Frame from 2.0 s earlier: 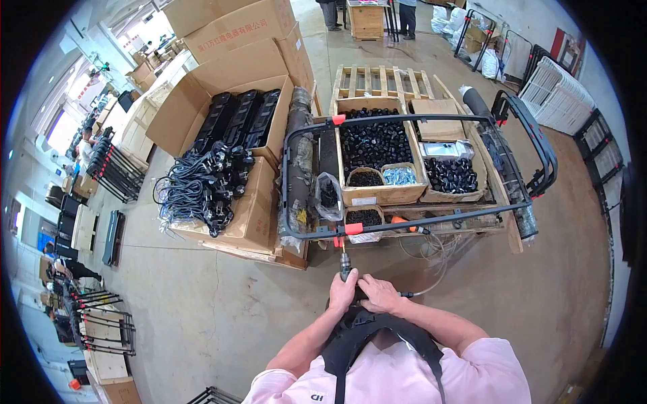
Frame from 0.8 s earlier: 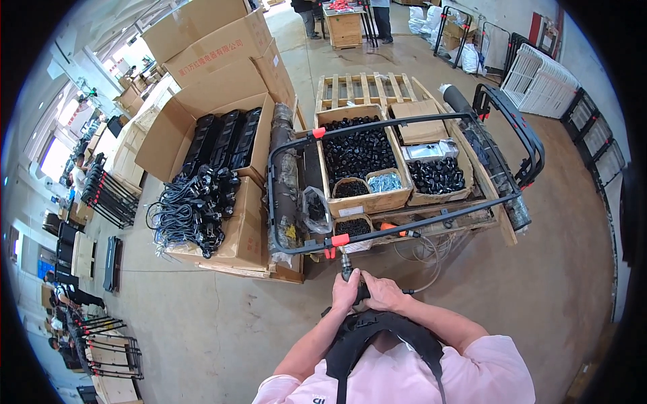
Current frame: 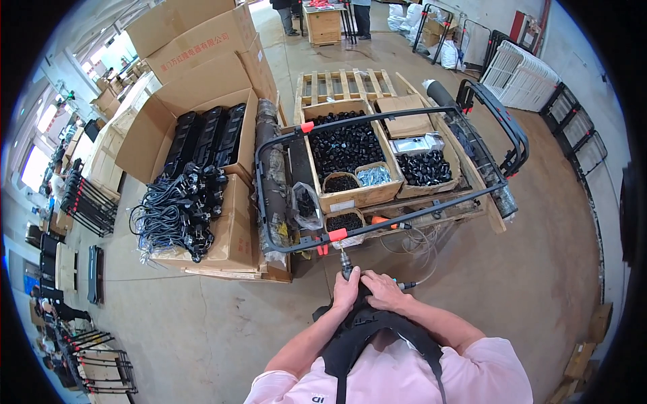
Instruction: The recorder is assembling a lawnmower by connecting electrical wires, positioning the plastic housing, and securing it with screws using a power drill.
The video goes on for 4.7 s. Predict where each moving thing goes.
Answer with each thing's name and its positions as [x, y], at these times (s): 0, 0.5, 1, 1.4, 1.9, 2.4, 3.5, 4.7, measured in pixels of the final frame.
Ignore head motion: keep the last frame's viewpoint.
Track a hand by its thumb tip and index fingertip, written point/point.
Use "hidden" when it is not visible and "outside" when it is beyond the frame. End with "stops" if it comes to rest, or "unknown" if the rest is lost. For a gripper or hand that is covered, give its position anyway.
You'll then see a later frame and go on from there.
black pneumatic drill: [354, 283] [364, 290] [461, 236] [460, 204] [469, 198] stops
black threaded knob: hidden hidden hidden hidden hidden [413, 174] [445, 110] [448, 111]
black threaded knob: hidden hidden hidden hidden hidden [426, 164] [482, 186] [504, 191]
left hand: [355, 268]/[351, 274] [365, 287]/[360, 294] [404, 238]/[406, 243] [411, 180]/[409, 181] [407, 197]/[400, 188] [419, 176]/[413, 176] [445, 112]/[446, 108] [446, 111]/[450, 108]
right hand: [370, 298]/[364, 282] [376, 312]/[372, 292] [455, 254]/[461, 247] [454, 224]/[459, 213] [464, 230]/[465, 227] [426, 171]/[426, 169] [482, 189]/[482, 185] [503, 196]/[505, 189]

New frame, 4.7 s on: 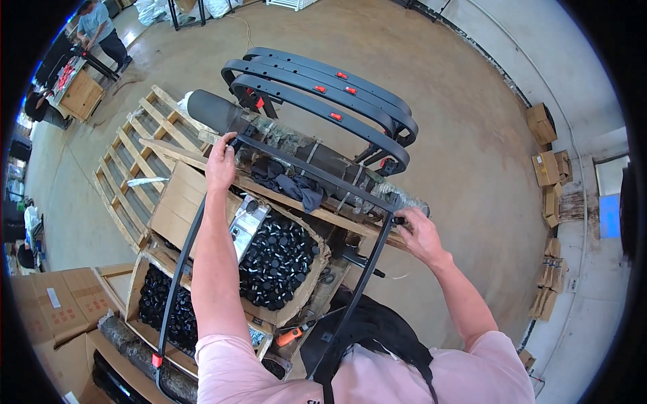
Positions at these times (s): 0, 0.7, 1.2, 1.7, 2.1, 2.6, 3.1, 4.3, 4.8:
left hand: [231, 146]/[233, 133] [234, 145]/[236, 133] [236, 142]/[236, 131] [231, 142]/[239, 132] [238, 139]/[238, 132] [238, 142]/[236, 132] [232, 143]/[236, 130] [189, 147]/[173, 147] [206, 146]/[186, 143]
right hand: [402, 229]/[399, 216] [392, 216]/[398, 212] [397, 225]/[407, 215] [392, 220]/[403, 212] [390, 224]/[408, 217] [415, 220]/[414, 214] [413, 222]/[413, 217] [388, 221]/[401, 214] [389, 223]/[402, 215]

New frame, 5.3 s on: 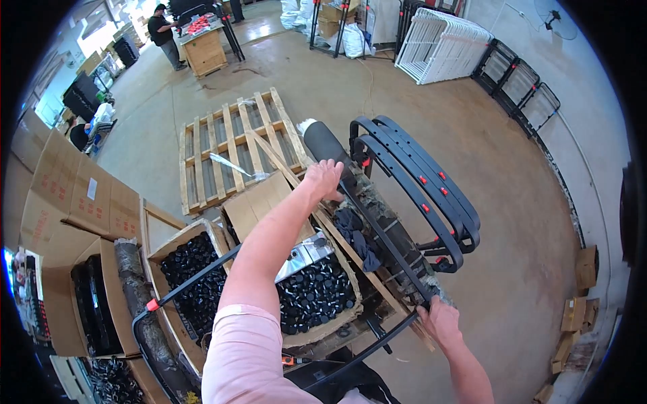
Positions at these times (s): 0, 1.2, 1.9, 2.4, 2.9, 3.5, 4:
black power cord with colored leads: hidden hidden [110, 403] hidden hidden [150, 393] [200, 396]
left hand: [340, 183]/[330, 172] [127, 392]/[127, 389] [108, 397]/[113, 400] unknown
right hand: [419, 309]/[433, 306] [435, 281]/[447, 280] [310, 355]/[330, 346] [271, 370]/[281, 354] [218, 386]/[220, 374] [134, 373]/[139, 373] [182, 337]/[178, 348]

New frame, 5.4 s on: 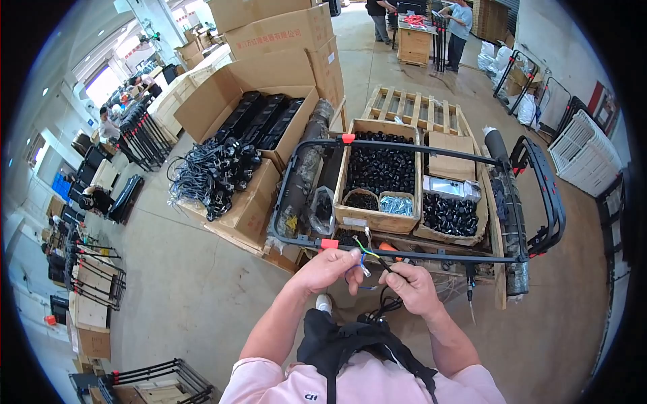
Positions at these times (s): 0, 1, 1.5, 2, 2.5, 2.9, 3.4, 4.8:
black power cord with colored leads: [385, 283] [337, 290] [327, 294] [320, 296] [314, 291] [312, 278] [310, 277] [307, 269]
left hand: [357, 254]/[361, 275] [315, 272]/[323, 292] [300, 266]/[313, 270] [291, 269]/[304, 274] [295, 269]/[300, 271] [298, 255]/[302, 258] [302, 255]/[308, 259] [307, 289]/[312, 291]
right hand: [387, 277]/[383, 283] [345, 296]/[346, 293] [335, 301]/[337, 301] [329, 301]/[330, 301] [321, 297]/[325, 300] [317, 284]/[321, 288] [314, 282]/[318, 287] [303, 260]/[311, 267]

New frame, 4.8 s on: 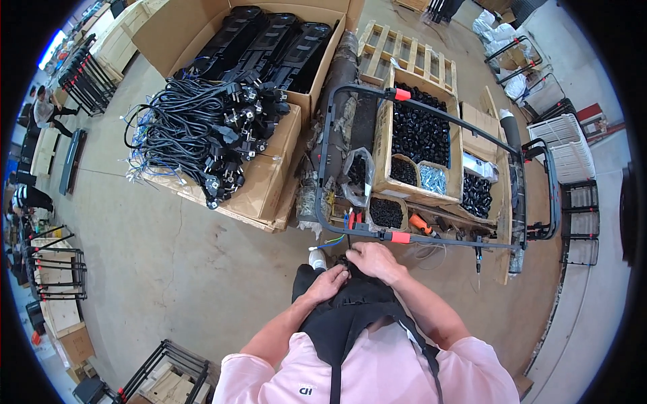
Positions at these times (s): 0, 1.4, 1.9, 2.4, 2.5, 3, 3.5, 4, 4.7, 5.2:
black power cord with colored leads: [348, 252] [336, 229] [337, 233] [342, 237] [343, 237] [343, 232] [344, 233] [347, 230] [346, 233] [345, 237]
small black strain relief clip: hidden hidden hidden hidden hidden hidden hidden hidden [371, 176] [359, 253]
left hand: [347, 274]/[348, 274] [336, 244]/[341, 241] [340, 247]/[343, 249] [344, 243]/[349, 245] [343, 240]/[348, 243] [343, 238]/[348, 242] [344, 239]/[349, 242] [346, 238]/[352, 242] [345, 235]/[350, 240] [342, 238]/[345, 242]
right hand: [352, 249]/[356, 253] [325, 181]/[330, 192] [319, 176]/[325, 189] [321, 176]/[327, 189] [321, 176]/[328, 188] [322, 177]/[330, 189] [357, 174]/[358, 173] [357, 174]/[359, 173] [375, 182]/[373, 178] [362, 255]/[358, 256]

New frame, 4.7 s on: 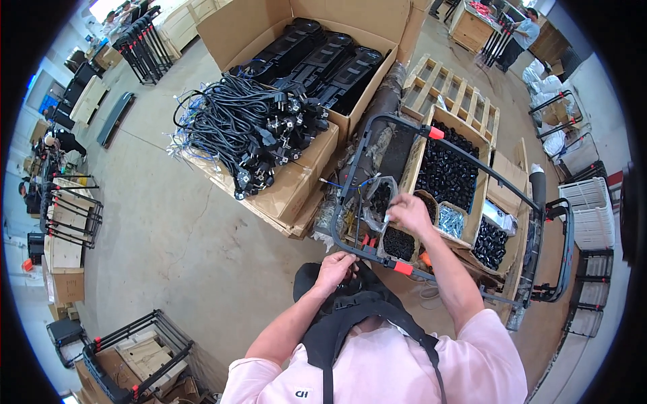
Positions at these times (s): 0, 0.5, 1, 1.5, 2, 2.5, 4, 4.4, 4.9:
black power cord with colored leads: [355, 252] [353, 256] [351, 257] [352, 258] [344, 261] [342, 264] [340, 265] [345, 263] [345, 258]
small black strain relief clip: [390, 205] [363, 275] [351, 260] [351, 258] [342, 258] [344, 261] [337, 270] [342, 267] [344, 262]
red-handled pliers: [368, 240] [368, 240] [368, 240] [368, 240] hidden hidden [361, 243] [360, 268] [355, 280]
left hand: [354, 255]/[357, 261] [351, 256]/[352, 262] [348, 255]/[348, 261] [347, 261]/[346, 270] [344, 265]/[344, 267] [342, 269]/[348, 268] [336, 271]/[339, 277] [339, 268]/[344, 272] [343, 262]/[347, 265]
right hand: [392, 212]/[391, 207] [365, 277]/[361, 277] [352, 259]/[348, 264] [358, 260]/[355, 255] [350, 263]/[347, 257] [350, 262]/[348, 256] [357, 243]/[373, 243] [350, 272]/[351, 279] [355, 292]/[364, 275]

